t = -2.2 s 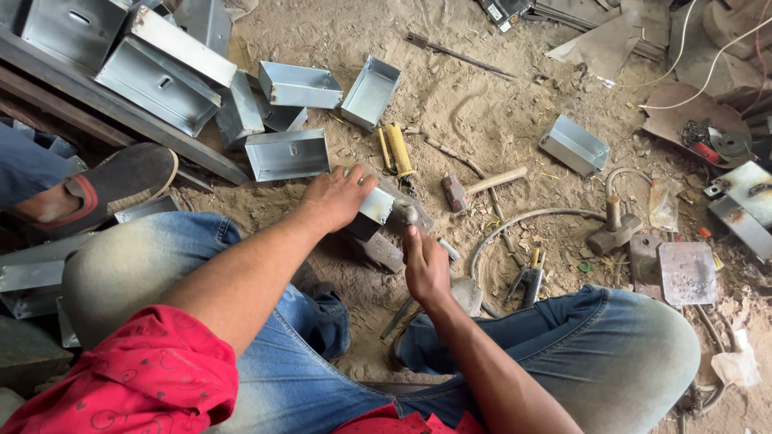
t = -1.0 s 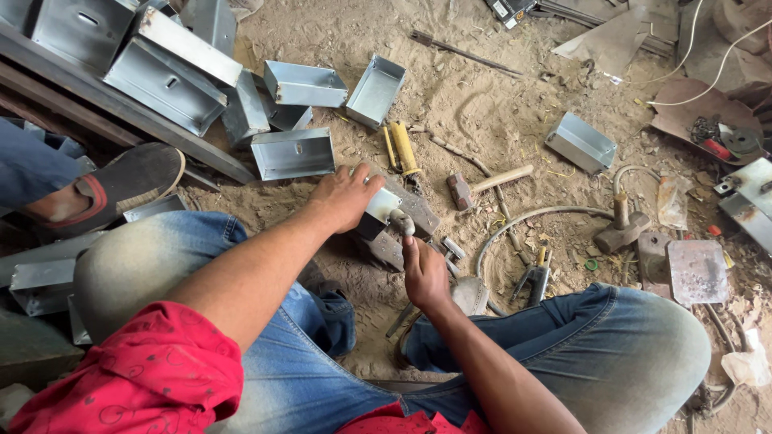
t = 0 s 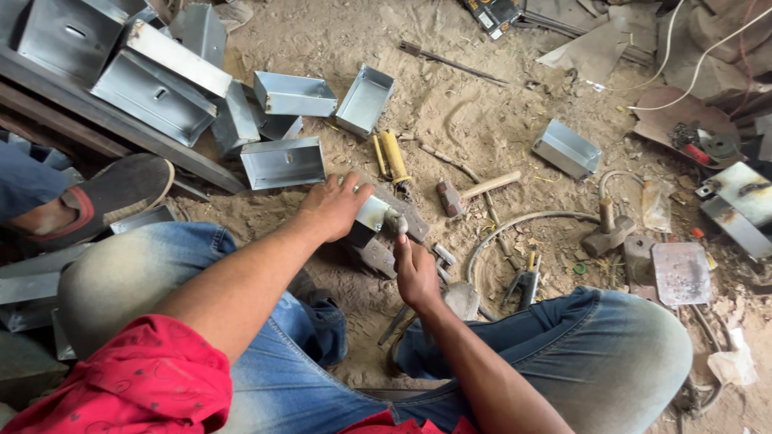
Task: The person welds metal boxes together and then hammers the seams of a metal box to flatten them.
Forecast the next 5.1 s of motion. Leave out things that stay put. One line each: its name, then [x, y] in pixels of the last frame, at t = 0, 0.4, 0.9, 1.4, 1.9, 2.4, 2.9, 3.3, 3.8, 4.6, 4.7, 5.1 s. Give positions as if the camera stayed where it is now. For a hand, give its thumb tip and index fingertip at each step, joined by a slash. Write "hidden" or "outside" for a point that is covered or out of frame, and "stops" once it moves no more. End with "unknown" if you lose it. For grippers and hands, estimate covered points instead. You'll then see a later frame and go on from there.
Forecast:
galvanized sheet-metal box: [364, 217] [363, 216] [365, 215] [347, 215] [347, 211] [347, 211] [351, 217] [353, 217] [348, 214] stops
ball-peen hammer: [399, 233] [404, 220] [414, 216] [420, 214] [404, 218] [390, 218] [402, 206] [394, 215] [401, 212] [385, 219] stops
left hand: [340, 212]/[367, 186] [339, 210]/[364, 187] [341, 221]/[370, 187] [371, 206]/[360, 162] [366, 190]/[352, 180] [362, 179]/[353, 187] [362, 181]/[354, 192] [365, 183]/[357, 193] [355, 171]/[348, 171] stops
right hand: [403, 233]/[400, 260] [408, 221]/[403, 253] [413, 219]/[407, 246] [416, 219]/[409, 241] [407, 223]/[399, 246] [396, 220]/[394, 244] [406, 211]/[402, 240] [401, 216]/[398, 245] [405, 219]/[402, 246] [389, 223]/[392, 244] [391, 222]/[394, 245] [393, 222]/[397, 249]

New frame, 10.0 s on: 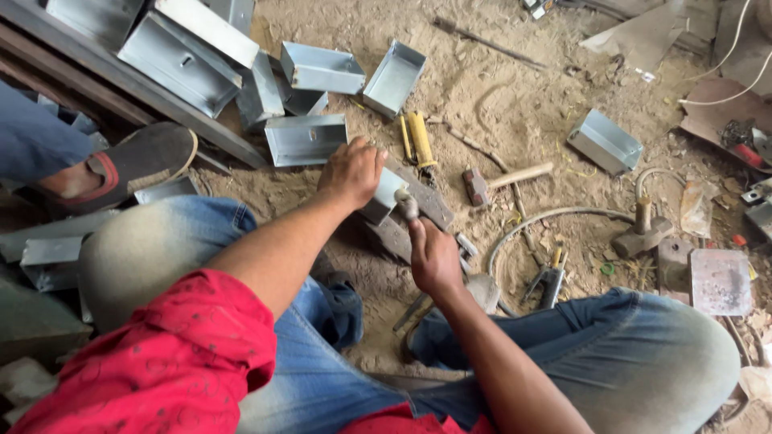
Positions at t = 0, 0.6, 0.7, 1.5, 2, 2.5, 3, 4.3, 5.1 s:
galvanized sheet-metal box: [380, 193] [378, 196] [377, 199] [440, 194] [386, 218] [376, 185] [384, 201] [386, 199] [384, 207]
ball-peen hammer: [410, 212] [415, 212] [421, 214] [453, 244] [443, 225] [432, 208] [426, 215] [417, 217] [430, 206]
left hand: [382, 150]/[372, 162] [383, 157]/[372, 166] [382, 157]/[370, 168] [436, 213]/[424, 198] [377, 174]/[398, 165] [356, 167]/[381, 156] [380, 176]/[389, 171] [381, 178]/[389, 173] [376, 183]/[387, 176]
right hand: [418, 218]/[417, 237] [419, 222]/[419, 242] [429, 219]/[423, 245] [452, 210]/[455, 214] [400, 241]/[425, 217] [434, 211]/[421, 227] [431, 217]/[427, 227] [421, 220]/[422, 234] [431, 212]/[427, 227]

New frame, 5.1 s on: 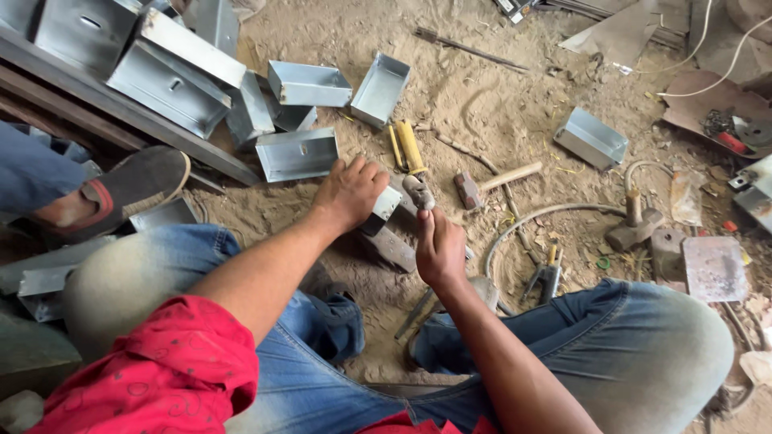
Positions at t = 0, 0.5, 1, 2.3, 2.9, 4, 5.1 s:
galvanized sheet-metal box: [378, 206] [379, 202] [380, 202] [363, 198] [365, 195] [373, 197] [374, 202]
ball-peen hammer: [422, 203] [421, 203] [423, 199] [429, 204] [427, 204] [414, 208] [409, 214]
left hand: [368, 182]/[379, 175] [373, 182]/[381, 177] [372, 182]/[379, 177] [380, 209]/[381, 140] [384, 170]/[369, 168] [389, 156]/[370, 175] [393, 163]/[371, 182]
right hand: [423, 208]/[421, 223] [425, 207]/[421, 220] [424, 208]/[423, 221] [434, 203]/[423, 230] [429, 204]/[421, 230] [426, 216]/[417, 237] [413, 215]/[412, 240]

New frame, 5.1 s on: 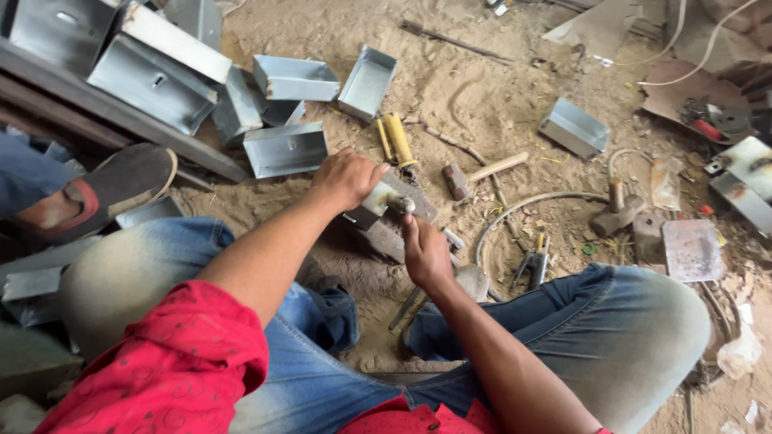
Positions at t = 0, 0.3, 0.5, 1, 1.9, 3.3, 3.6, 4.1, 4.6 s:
galvanized sheet-metal box: [369, 203] [357, 201] [355, 201] [358, 202] [371, 199] [358, 203] [349, 204] [334, 164] [323, 163]
ball-peen hammer: [405, 213] [392, 209] [397, 197] [397, 198] [420, 191] [424, 190] [420, 193] [424, 199] [417, 203]
left hand: [388, 164]/[366, 183] [373, 164]/[353, 177] [374, 163]/[354, 176] [372, 165]/[352, 181] [388, 162]/[367, 182] [396, 195]/[369, 176] [371, 200]/[364, 189] [318, 139]/[318, 146] [337, 181]/[335, 179]
right hand: [410, 214]/[409, 240] [396, 214]/[394, 229] [403, 207]/[400, 225] [402, 204]/[399, 223] [424, 199]/[418, 220] [429, 193]/[415, 219] [425, 194]/[413, 218] [427, 199]/[415, 224] [422, 203]/[409, 229]

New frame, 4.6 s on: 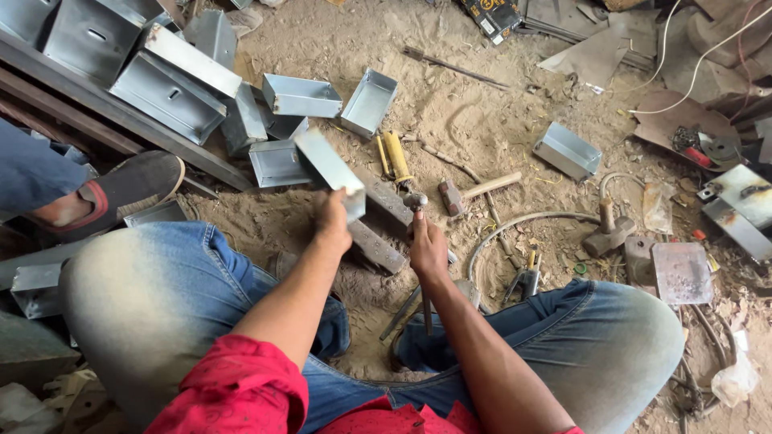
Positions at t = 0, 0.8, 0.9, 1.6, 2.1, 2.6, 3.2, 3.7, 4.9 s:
galvanized sheet-metal box: [329, 172] [347, 190] [349, 191] [342, 204] stops
ball-peen hammer: [417, 213] [402, 220] [403, 220] [404, 219] [399, 219] [404, 211] [394, 223] [395, 227] [392, 234]
left hand: [342, 190]/[340, 188] [356, 226]/[317, 176] [358, 224]/[332, 161] [368, 245]/[371, 193] [354, 240]/[376, 194] stops
right hand: [422, 213]/[409, 238] [404, 222]/[404, 249] [406, 221]/[404, 244] [410, 221]/[405, 241] [403, 219]/[404, 245] [408, 215]/[406, 237] [399, 227]/[402, 245] [398, 227]/[403, 248] [396, 237]/[401, 249]

